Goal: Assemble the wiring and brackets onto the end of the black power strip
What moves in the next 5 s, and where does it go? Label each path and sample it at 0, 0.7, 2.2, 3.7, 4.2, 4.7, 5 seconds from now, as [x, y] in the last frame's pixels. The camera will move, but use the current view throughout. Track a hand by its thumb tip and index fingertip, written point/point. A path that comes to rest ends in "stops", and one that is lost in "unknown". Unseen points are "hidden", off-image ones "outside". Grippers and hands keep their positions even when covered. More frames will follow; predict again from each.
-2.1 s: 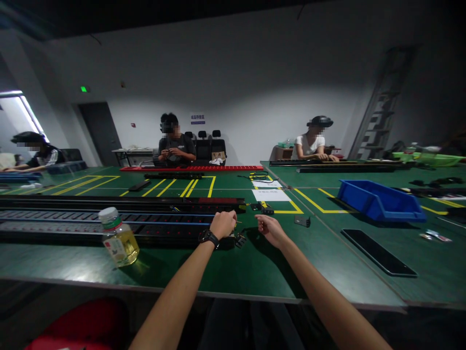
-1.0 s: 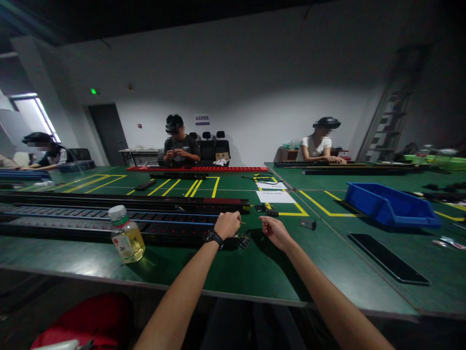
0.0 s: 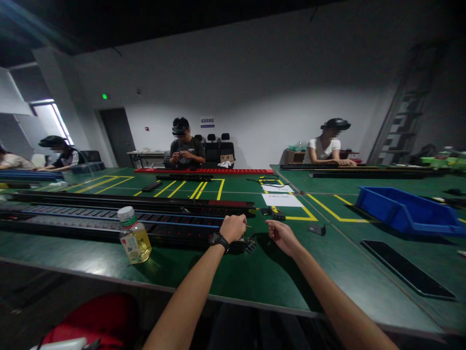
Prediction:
black metal end bracket: [317, 229] [317, 229] hidden [273, 225] [259, 231] [256, 232] [255, 232]
right hand: [266, 223]/[267, 222] [265, 221]/[265, 221] [289, 223]/[290, 217] [275, 230]/[269, 219] [263, 233]/[258, 233] [262, 237]/[250, 225] [263, 240]/[249, 221]

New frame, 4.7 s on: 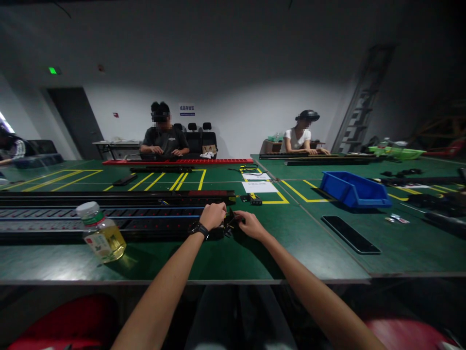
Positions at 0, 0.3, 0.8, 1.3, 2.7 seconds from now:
black metal end bracket: [234, 219] [233, 219] [234, 218] [232, 218] [245, 218]
right hand: [241, 223]/[230, 213] [241, 226]/[229, 209] [241, 224]/[229, 209] [240, 225]/[228, 209] [246, 218]/[243, 216]

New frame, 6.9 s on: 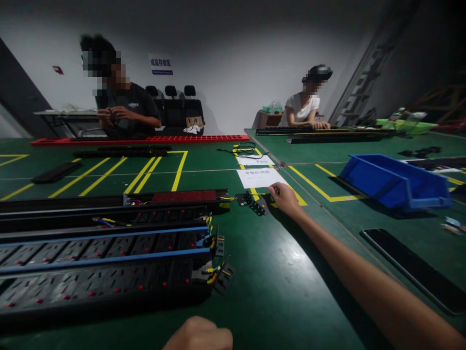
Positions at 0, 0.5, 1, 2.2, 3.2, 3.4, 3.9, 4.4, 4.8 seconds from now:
black metal end bracket: [268, 200] [268, 200] [268, 200] [268, 200] [268, 200] [268, 200] [268, 200] [259, 208] [252, 214]
right hand: [269, 188]/[268, 191] [219, 196]/[219, 201] [212, 203]/[221, 202] [219, 220]/[208, 215] [219, 221]/[209, 214] [218, 222]/[208, 214] [218, 222]/[207, 213] [256, 207]/[249, 203] [260, 212]/[254, 203]

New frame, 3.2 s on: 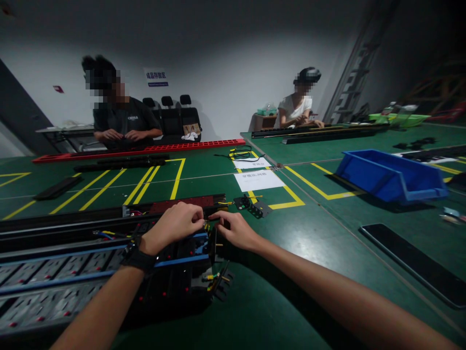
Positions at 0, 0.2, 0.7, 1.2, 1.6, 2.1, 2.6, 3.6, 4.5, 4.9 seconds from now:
black metal end bracket: [263, 209] [263, 209] [263, 209] [254, 215] [248, 220] [241, 225] [242, 230] [216, 224] stops
left hand: [200, 221]/[199, 224] [201, 220]/[202, 223] [201, 220]/[205, 220] [208, 218]/[207, 221] [206, 219]/[205, 222] [206, 221]/[207, 223] stops
right hand: [218, 227]/[207, 220] [217, 228]/[206, 221] [217, 228]/[205, 220] [253, 210]/[247, 206] [258, 215]/[252, 206] [257, 229]/[248, 229] [257, 234]/[246, 239] [231, 230]/[222, 231] [230, 231]/[218, 229] [230, 233]/[216, 230]

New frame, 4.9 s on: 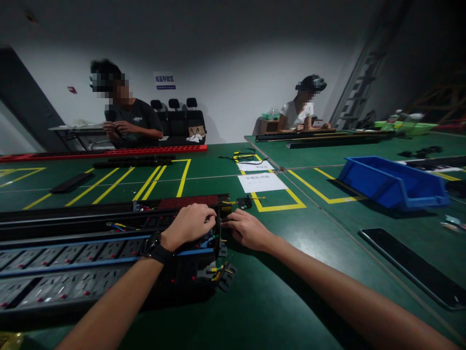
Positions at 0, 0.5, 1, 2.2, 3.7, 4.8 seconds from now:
right hand: [233, 230]/[220, 227] [232, 230]/[214, 227] [236, 228]/[221, 226] [236, 224]/[230, 223] [261, 200]/[252, 190] [258, 205]/[254, 204]

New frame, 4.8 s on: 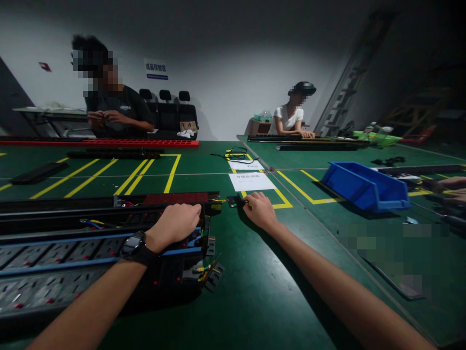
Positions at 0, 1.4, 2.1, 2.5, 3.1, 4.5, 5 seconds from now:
small black end plate: [234, 201] [231, 206] [235, 204] [235, 204] [234, 203] [237, 201] [242, 196]
right hand: [247, 204]/[243, 203] [228, 209]/[222, 203] [230, 204]/[226, 195] [231, 201]/[232, 204] [231, 207]/[226, 204] [249, 195]/[245, 196] [244, 200]/[245, 207]

